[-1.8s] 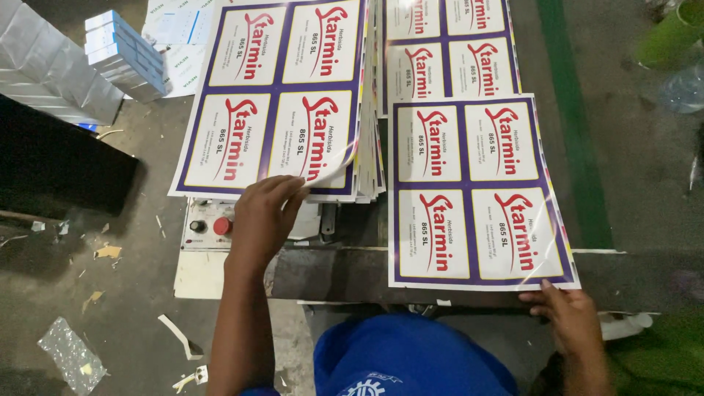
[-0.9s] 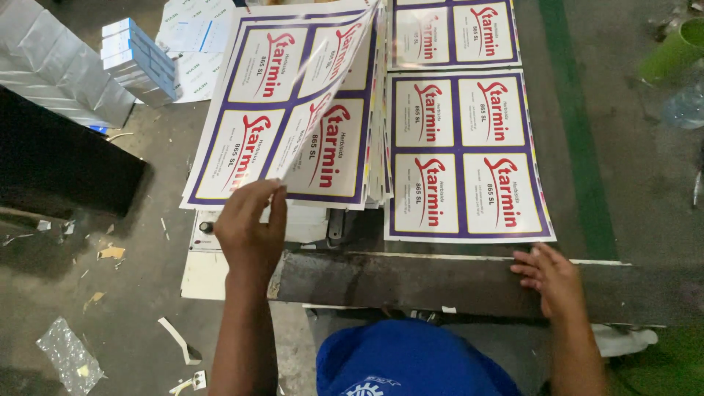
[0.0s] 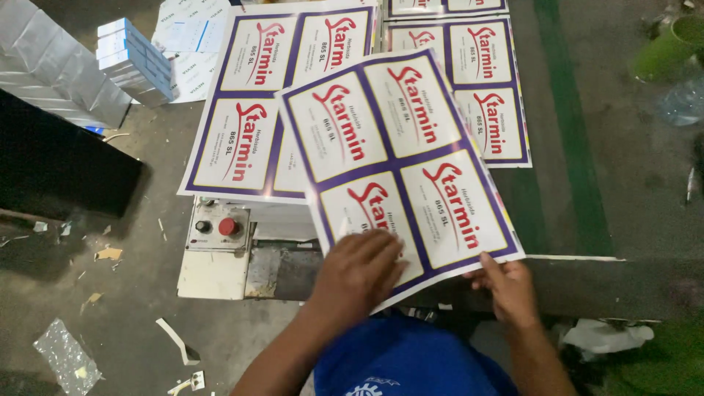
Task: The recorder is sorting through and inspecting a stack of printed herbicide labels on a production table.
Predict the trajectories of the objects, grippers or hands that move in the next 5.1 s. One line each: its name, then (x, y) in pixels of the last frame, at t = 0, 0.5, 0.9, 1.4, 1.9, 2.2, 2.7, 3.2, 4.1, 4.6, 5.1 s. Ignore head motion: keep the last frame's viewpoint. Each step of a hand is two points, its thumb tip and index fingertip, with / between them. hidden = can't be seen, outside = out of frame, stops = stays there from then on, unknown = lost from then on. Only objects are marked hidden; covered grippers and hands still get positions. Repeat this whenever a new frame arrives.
Starmin label sheet: (394, 167) (472, 194) (466, 190) (457, 151) (460, 108) (460, 108) (460, 108) (460, 108) (460, 108) (460, 108) hidden
Starmin label sheet: (266, 97) (289, 94) (297, 100) (300, 110) (358, 141) (375, 149) (466, 176) (484, 189) (465, 88) stops
Starmin label sheet: hidden hidden hidden (233, 99) (233, 99) (233, 99) (233, 99) (302, 92) (323, 133) (373, 148) (373, 146)
left hand: (403, 265)/(398, 244) (319, 212)/(312, 195) (320, 203)/(316, 196) (328, 212)/(323, 205) (424, 263)/(418, 251) (442, 281)/(437, 262) (332, 212)/(310, 185) (311, 188)/(306, 184) (370, 236)/(367, 229) (442, 285)/(439, 263) (387, 246)/(379, 224)
right hand: (481, 256)/(476, 249) (543, 284)/(539, 279) (534, 286)/(531, 283) (518, 235)/(517, 234) (459, 264)/(451, 246) (462, 249)/(452, 244) (539, 276)/(531, 271) (545, 295)/(538, 293) (509, 257)/(504, 247) (464, 256)/(455, 244) (432, 246)/(427, 240)

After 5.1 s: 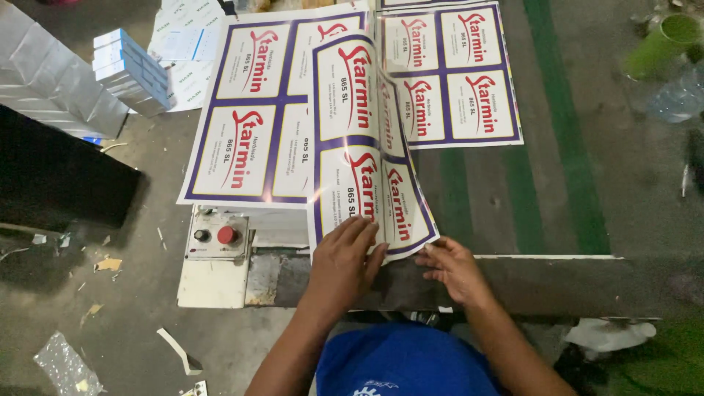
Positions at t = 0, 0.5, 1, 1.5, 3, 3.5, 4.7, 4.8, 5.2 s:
Starmin label sheet: (363, 148) (416, 151) (462, 167) (451, 134) outside stops
Starmin label sheet: (275, 102) (275, 102) (281, 95) (280, 97) (457, 159) (456, 163) (452, 72) stops
Starmin label sheet: hidden hidden hidden hidden (279, 101) (280, 102) (334, 130) (344, 135) (421, 143)
left hand: (383, 246)/(374, 225) (342, 216)/(336, 203) (323, 218)/(316, 200) (308, 202)/(305, 195) (339, 212)/(320, 185) (318, 194)/(313, 191) (422, 235)/(418, 222) (434, 248)/(429, 229) (361, 219)/(354, 200)
right hand: (430, 247)/(425, 240) (470, 231)/(469, 221) (534, 253)/(531, 246) (517, 204)/(513, 200) (535, 235)/(533, 227) (518, 243)/(518, 238) (432, 236)/(423, 217) (437, 229)/(421, 230) (503, 236)/(502, 228)

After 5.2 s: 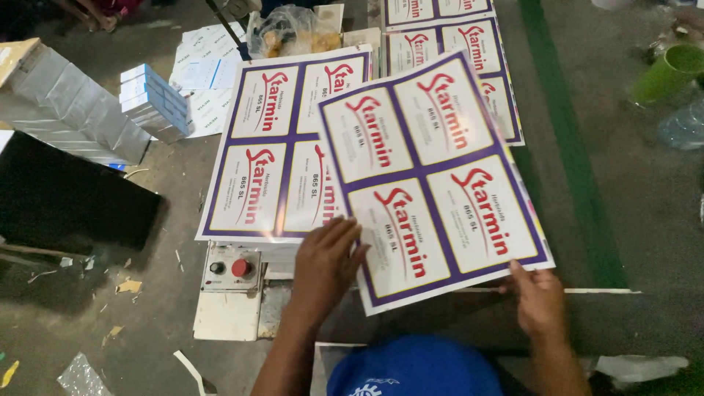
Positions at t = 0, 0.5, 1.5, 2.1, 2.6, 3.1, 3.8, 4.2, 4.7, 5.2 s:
Starmin label sheet: (424, 176) (472, 201) (444, 36) (444, 36) (444, 36) (444, 36) (444, 36) (444, 36) (444, 36) hidden
Starmin label sheet: (289, 140) (294, 139) (331, 170) (416, 179) (481, 203) (462, 188) (448, 39) stops
Starmin label sheet: hidden hidden (291, 137) (291, 137) (291, 137) (295, 138) (341, 176) (374, 181) (469, 199) (474, 209)
Starmin label sheet: hidden hidden hidden hidden hidden hidden (247, 142) (247, 142) (247, 142) (295, 137)
left hand: (367, 247)/(360, 228) (325, 231)/(322, 225) (398, 258)/(394, 253) (345, 240)/(340, 223) (328, 240)/(320, 221) (320, 226)/(316, 223) (414, 271)/(409, 263) (417, 278)/(411, 256) (336, 241)/(323, 215) (318, 225)/(315, 221)
right hand: (511, 263)/(511, 254) (546, 287)/(546, 283) (463, 263)/(458, 248) (502, 266)/(498, 260) (559, 292)/(555, 290) (525, 276)/(522, 274) (463, 273)/(460, 257) (459, 266)/(454, 266) (539, 285)/(533, 281) (537, 296)/(535, 293)

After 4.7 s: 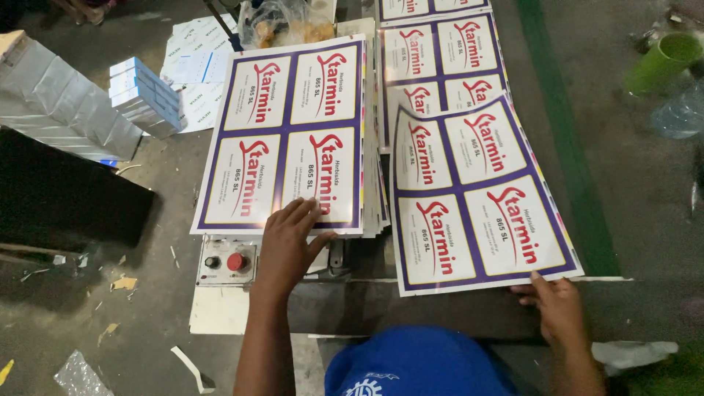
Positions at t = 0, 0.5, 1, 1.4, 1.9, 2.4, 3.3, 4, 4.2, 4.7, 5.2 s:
Starmin label sheet: (464, 189) (469, 199) (461, 169) (436, 31) (436, 31) (436, 31) (436, 31) (436, 31) (436, 31) (436, 31) hidden
Starmin label sheet: (286, 130) (284, 128) (288, 132) (325, 158) (374, 161) (472, 187) (457, 173) (453, 120) stops
Starmin label sheet: hidden hidden hidden (244, 137) (244, 137) (244, 137) (291, 143) (342, 184) (352, 177) (449, 191) (460, 205)
left hand: (331, 234)/(318, 208) (313, 218)/(310, 214) (307, 214)/(303, 210) (381, 248)/(378, 241) (407, 260)/(402, 241) (323, 237)/(318, 210) (309, 223)/(306, 218) (426, 268)/(422, 255) (433, 280)/(429, 262) (337, 235)/(324, 213) (318, 232)/(307, 208)
right hand: (534, 274)/(528, 271) (532, 285)/(530, 282) (513, 247)/(508, 246) (486, 257)/(482, 246) (455, 250)/(449, 246) (541, 274)/(539, 269) (515, 250)/(512, 248) (437, 264)/(426, 253) (450, 251)/(442, 248) (526, 267)/(520, 263) (538, 280)/(534, 276)

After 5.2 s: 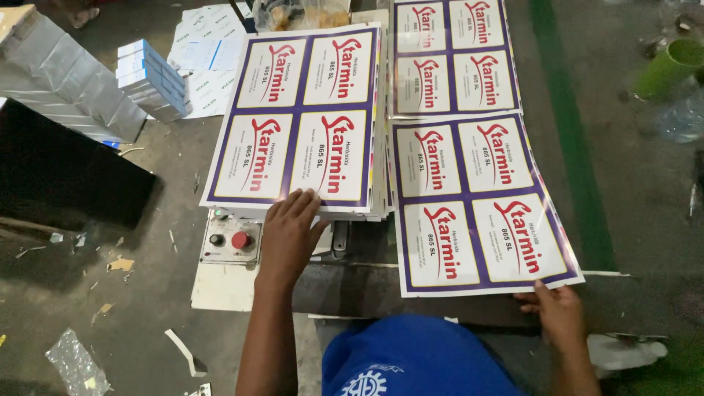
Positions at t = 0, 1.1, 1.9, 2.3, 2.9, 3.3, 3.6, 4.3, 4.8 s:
Starmin label sheet: (471, 198) (479, 14) (479, 14) (479, 14) (479, 14) (479, 14) (479, 14) (479, 14) hidden
Starmin label sheet: (299, 110) (310, 126) (435, 169) (482, 193) (474, 167) (471, 20) stops
Starmin label sheet: hidden hidden (298, 118) (298, 118) (299, 121) (312, 123) (368, 154) (479, 190) (472, 202)
Starmin label sheet: hidden hidden hidden hidden hidden hidden (262, 114) (262, 114) (307, 123)
left hand: (326, 221)/(316, 197) (332, 219)/(331, 214) (350, 225)/(340, 203) (332, 224)/(322, 206) (303, 194)/(298, 192) (347, 216)/(343, 213) (432, 268)/(425, 256) (336, 231)/(328, 204) (328, 214)/(325, 208)
right hand: (539, 283)/(534, 279) (491, 240)/(489, 229) (503, 261)/(498, 254) (539, 288)/(534, 283) (507, 254)/(505, 249) (497, 252)/(493, 241) (443, 258)/(433, 245) (536, 281)/(531, 275) (534, 299)/(530, 293)

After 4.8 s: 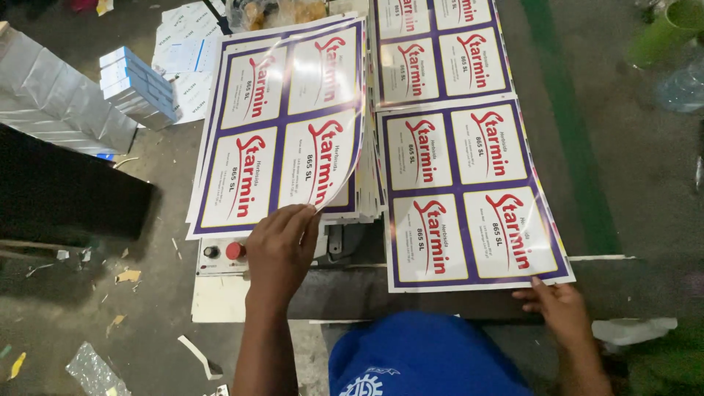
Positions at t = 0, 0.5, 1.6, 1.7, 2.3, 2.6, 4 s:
Starmin label sheet: (464, 189) (457, 155) (453, 58) stops
Starmin label sheet: (284, 123) (291, 135) (417, 169) (439, 175) (471, 197) (463, 181) (435, 17)
Starmin label sheet: hidden hidden (276, 115) (276, 115) (276, 115) (280, 117) (430, 173)
left hand: (314, 217)/(311, 210) (312, 219)/(308, 214) (332, 220)/(320, 201) (329, 225)/(309, 197) (318, 222)/(306, 202) (300, 204)/(296, 198) (326, 220)/(316, 197)
right hand: (535, 279)/(532, 273) (525, 239)/(520, 233) (504, 253)/(502, 248) (520, 258)/(517, 252) (549, 283)/(546, 279) (523, 265)/(523, 259) (510, 257)/(505, 253)

